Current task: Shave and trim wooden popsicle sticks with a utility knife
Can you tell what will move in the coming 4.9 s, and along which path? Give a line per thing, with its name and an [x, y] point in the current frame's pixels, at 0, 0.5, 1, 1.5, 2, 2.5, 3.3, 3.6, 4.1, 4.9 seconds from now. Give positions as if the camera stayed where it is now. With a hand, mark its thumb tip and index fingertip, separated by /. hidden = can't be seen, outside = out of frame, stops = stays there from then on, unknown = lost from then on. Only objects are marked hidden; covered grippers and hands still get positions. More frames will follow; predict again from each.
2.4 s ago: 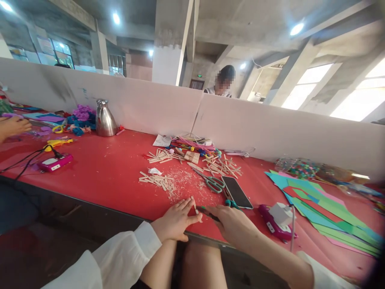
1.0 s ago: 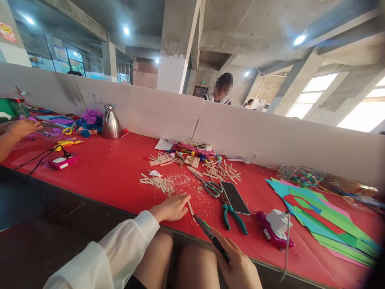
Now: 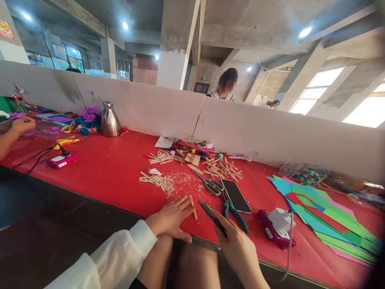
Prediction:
left hand: [193, 243]/[196, 207] [190, 250]/[197, 212] [187, 244]/[197, 213] stops
right hand: [219, 224]/[213, 212] [217, 226]/[209, 214] [215, 225]/[206, 213] [214, 227]/[210, 217] [217, 230]/[211, 217] [217, 230]/[212, 218] [222, 232]/[209, 218] [223, 232]/[208, 217] [227, 235]/[207, 219] [223, 242]/[204, 225]

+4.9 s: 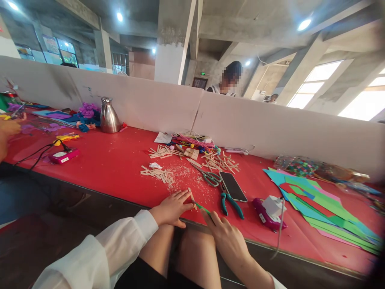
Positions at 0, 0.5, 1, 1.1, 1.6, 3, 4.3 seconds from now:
right hand: [221, 227]/[203, 213] [217, 217]/[212, 205] [214, 218]/[209, 206] [214, 218]/[209, 206] [212, 212]/[205, 209] [215, 217]/[209, 205] [214, 216]/[210, 206]

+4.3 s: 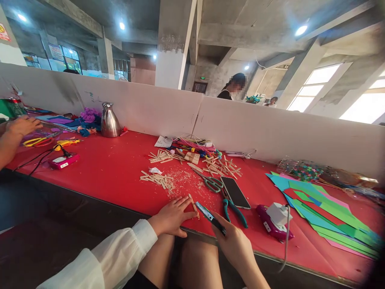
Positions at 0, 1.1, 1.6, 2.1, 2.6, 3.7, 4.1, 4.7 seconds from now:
green and black utility knife: [211, 218] [207, 217] [207, 214] [213, 220] [215, 226] [212, 217] [208, 218] [207, 217]
right hand: [216, 224]/[212, 213] [215, 226]/[207, 211] [216, 222]/[205, 209] [219, 224]/[212, 213] [220, 233]/[215, 221] [219, 224]/[212, 211] [216, 225]/[208, 212] [215, 225]/[207, 212]

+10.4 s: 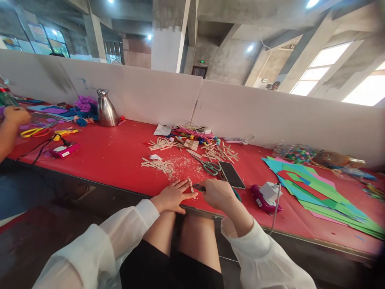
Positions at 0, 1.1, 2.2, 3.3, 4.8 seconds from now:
green and black utility knife: [203, 189] [208, 206] [207, 196] [208, 198] [205, 196]
left hand: [185, 215]/[197, 193] [183, 191]/[192, 178] [190, 220]/[194, 189] [182, 215]/[196, 195] unknown
right hand: [199, 191]/[201, 186] [213, 210]/[208, 199] [213, 202]/[208, 191] [212, 202]/[208, 195] [209, 201]/[205, 192]

